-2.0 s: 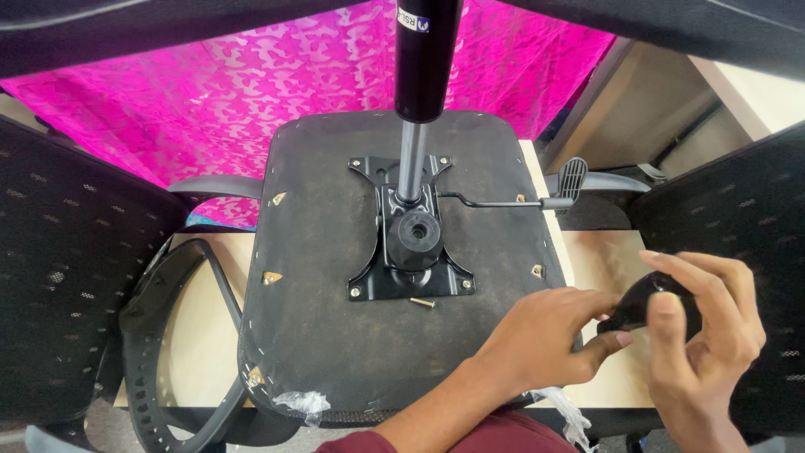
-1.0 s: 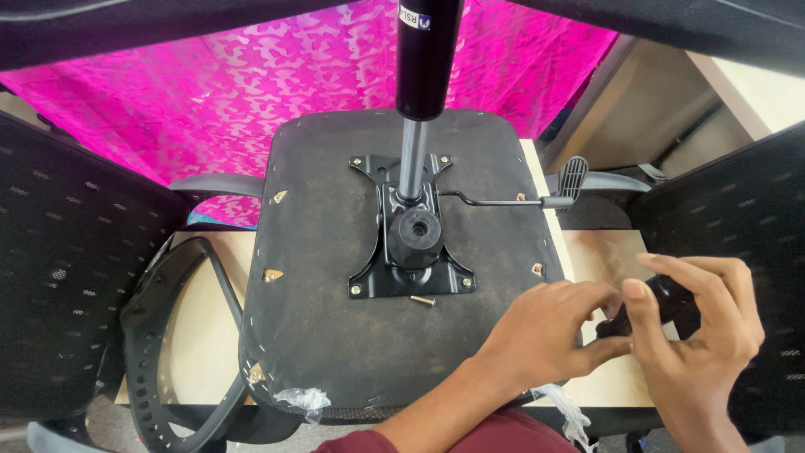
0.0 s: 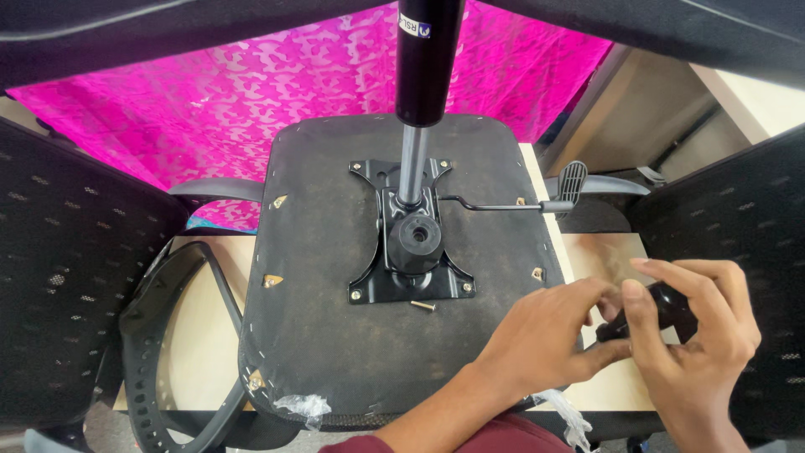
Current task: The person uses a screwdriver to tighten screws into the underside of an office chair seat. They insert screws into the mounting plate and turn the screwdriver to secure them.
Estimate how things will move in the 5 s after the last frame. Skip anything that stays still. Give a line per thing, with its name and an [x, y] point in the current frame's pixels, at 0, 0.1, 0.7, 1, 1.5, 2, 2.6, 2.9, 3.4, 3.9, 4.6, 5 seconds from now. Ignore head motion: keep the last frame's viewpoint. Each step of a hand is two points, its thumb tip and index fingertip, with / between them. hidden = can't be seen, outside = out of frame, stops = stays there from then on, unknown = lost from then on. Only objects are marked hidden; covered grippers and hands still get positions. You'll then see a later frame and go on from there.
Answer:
black-handled screwdriver: [624, 321] [622, 320] [625, 310] [623, 304] [620, 320] [625, 304] [619, 317] [615, 303] [614, 311] [620, 303] stops
left hand: [633, 353]/[616, 300] [632, 348]/[613, 312] [628, 344]/[619, 290] [621, 347]/[621, 280] [632, 350]/[618, 289] [629, 340]/[615, 303] [623, 348]/[610, 298] [622, 340]/[610, 297] [624, 344]/[609, 288] [625, 341]/[614, 295] [620, 340]/[603, 306] [621, 341]/[603, 310]
right hand: [636, 283]/[647, 265] [631, 287]/[649, 267] [658, 283]/[649, 257] [666, 293]/[646, 264] [626, 279]/[643, 262] [650, 281]/[640, 257] [626, 280]/[638, 259] [634, 279]/[637, 256] [622, 284]/[636, 259] [649, 289]/[633, 255] [643, 286]/[638, 255] [649, 282]/[639, 253]

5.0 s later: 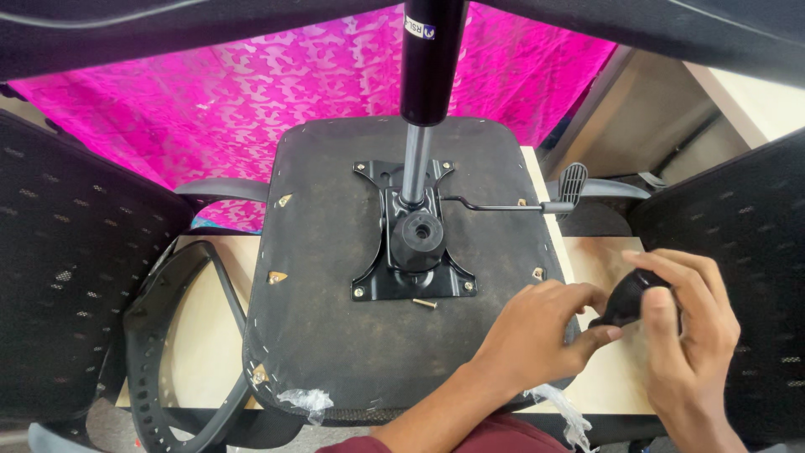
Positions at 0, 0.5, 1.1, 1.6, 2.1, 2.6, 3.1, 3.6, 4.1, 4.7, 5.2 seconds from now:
black-handled screwdriver: [624, 303] [629, 300] [620, 308] [622, 308] [635, 319] [628, 330] [631, 325] [630, 326] [624, 329] [609, 312] [613, 302]
left hand: [622, 340]/[604, 309] [626, 337]/[613, 305] [628, 349]/[603, 315] [631, 345]/[609, 309] [633, 358]/[617, 314] [633, 362]/[609, 330] [627, 358]/[617, 326] [635, 360]/[608, 328] [619, 357]/[616, 320] [437, 342]/[438, 323] [419, 321]/[420, 300]
right hand: [649, 281]/[639, 253] [650, 278]/[641, 265] [639, 277]/[641, 259] [640, 280]/[648, 269] [655, 291]/[658, 280] [641, 299]/[651, 291] [649, 302]/[661, 294] [647, 300]/[658, 283] [634, 304]/[663, 288] [589, 286]/[617, 267] [599, 269]/[623, 248]

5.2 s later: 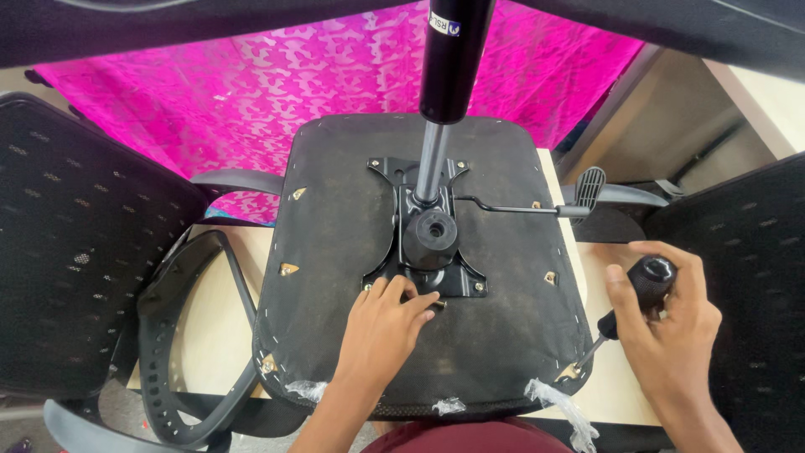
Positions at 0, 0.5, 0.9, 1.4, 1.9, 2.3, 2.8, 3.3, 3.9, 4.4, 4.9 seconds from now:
black-handled screwdriver: [629, 302] [598, 288] [562, 292] [606, 277] [607, 298] [607, 295] [609, 295] [611, 289] [630, 223] [635, 226] [637, 224]
brass-colored screw: [438, 303] [461, 304] [511, 287] [562, 269] [551, 274] hidden hidden hidden [554, 270] stops
left hand: [431, 314]/[432, 294] [456, 308]/[453, 300] [504, 288]/[510, 287] [515, 310]/[518, 303] stops
right hand: [615, 268]/[641, 247] [544, 270]/[555, 267] [514, 293]/[515, 286] [573, 271]/[580, 256] [557, 274]/[566, 268] [546, 272]/[571, 272] [549, 276]/[563, 270] [537, 268]/[570, 256] [662, 186]/[698, 167] [659, 190]/[698, 174] [663, 189]/[703, 172]

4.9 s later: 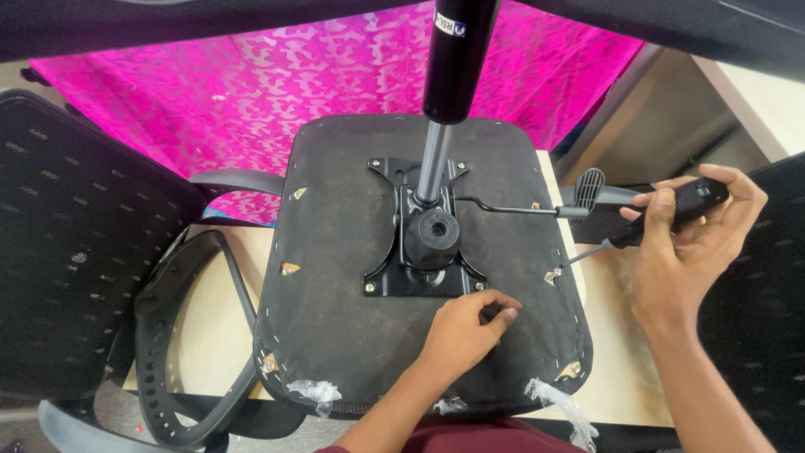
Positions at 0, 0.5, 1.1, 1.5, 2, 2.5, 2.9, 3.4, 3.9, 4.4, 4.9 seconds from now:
black-handled screwdriver: [636, 228] [628, 228] [612, 227] [619, 236] [623, 231] [625, 224] [614, 225] [609, 229] [623, 217] [610, 217] [605, 226]
left hand: [513, 313]/[515, 309] [514, 314]/[516, 309] [514, 315]/[516, 311] [537, 315]/[539, 299] [640, 248]/[620, 213] [623, 246]/[604, 218] [620, 250]/[605, 222] [624, 248]/[610, 215] [630, 238]/[608, 204] [624, 235]/[612, 188] [622, 241]/[611, 192]
right hand: [662, 193]/[701, 177] [661, 185]/[682, 165] [648, 193]/[659, 166] [645, 199]/[658, 181] [658, 207]/[659, 183] [660, 218]/[654, 187] [646, 208]/[645, 180] [640, 206]/[642, 188] [655, 204]/[651, 165] [643, 197]/[644, 171] [622, 206]/[637, 185]

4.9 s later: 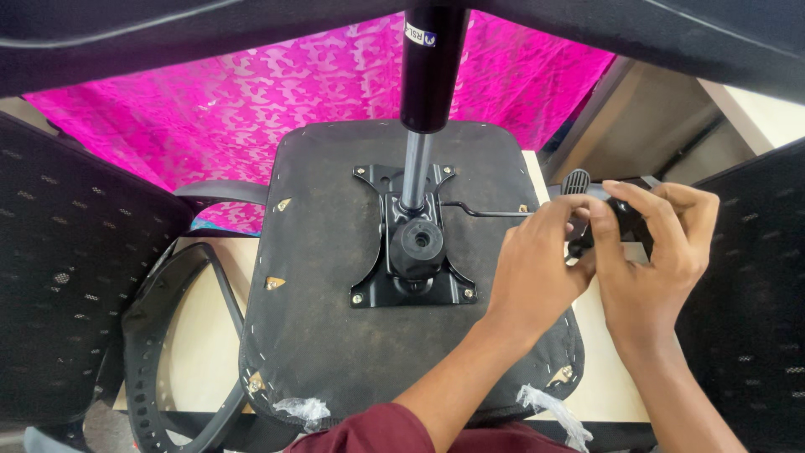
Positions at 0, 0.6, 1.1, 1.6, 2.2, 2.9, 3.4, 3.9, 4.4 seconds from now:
black-handled screwdriver: [587, 234] [595, 228] [594, 233] [597, 219] [596, 225] [592, 225] [580, 232] [586, 229] [588, 223]
left hand: [605, 249]/[592, 200] [613, 248]/[601, 187] [606, 248]/[596, 210] [605, 241]/[592, 206] [602, 247]/[583, 216] [603, 244]/[588, 206] [594, 251]/[587, 191] [597, 247]/[584, 205] [603, 245]/[597, 193]
right hand: [603, 214]/[617, 193] [621, 211]/[630, 188] [621, 201]/[622, 177] [626, 209]/[620, 178] [620, 208]/[619, 171] [616, 218]/[613, 174] [587, 204]/[599, 181] [607, 212]/[612, 180] [608, 214]/[613, 178]

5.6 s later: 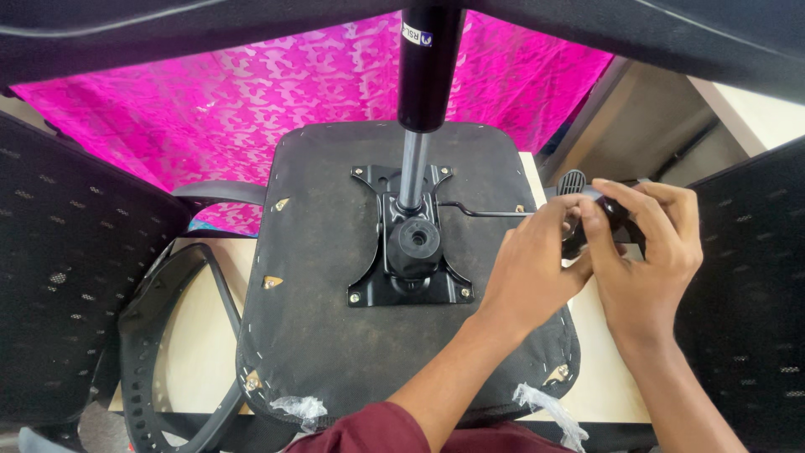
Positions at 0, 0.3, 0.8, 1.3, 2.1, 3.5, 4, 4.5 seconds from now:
black-handled screwdriver: [580, 233] [580, 226] [578, 232] [591, 218] [585, 223] [590, 220] [580, 236] [577, 229]
right hand: [591, 204]/[603, 179] [597, 208]/[607, 182] [591, 211]/[603, 186] [615, 211]/[611, 182] [604, 211]/[607, 181] [612, 214]/[610, 182] [588, 203]/[597, 182] [591, 212]/[596, 189]

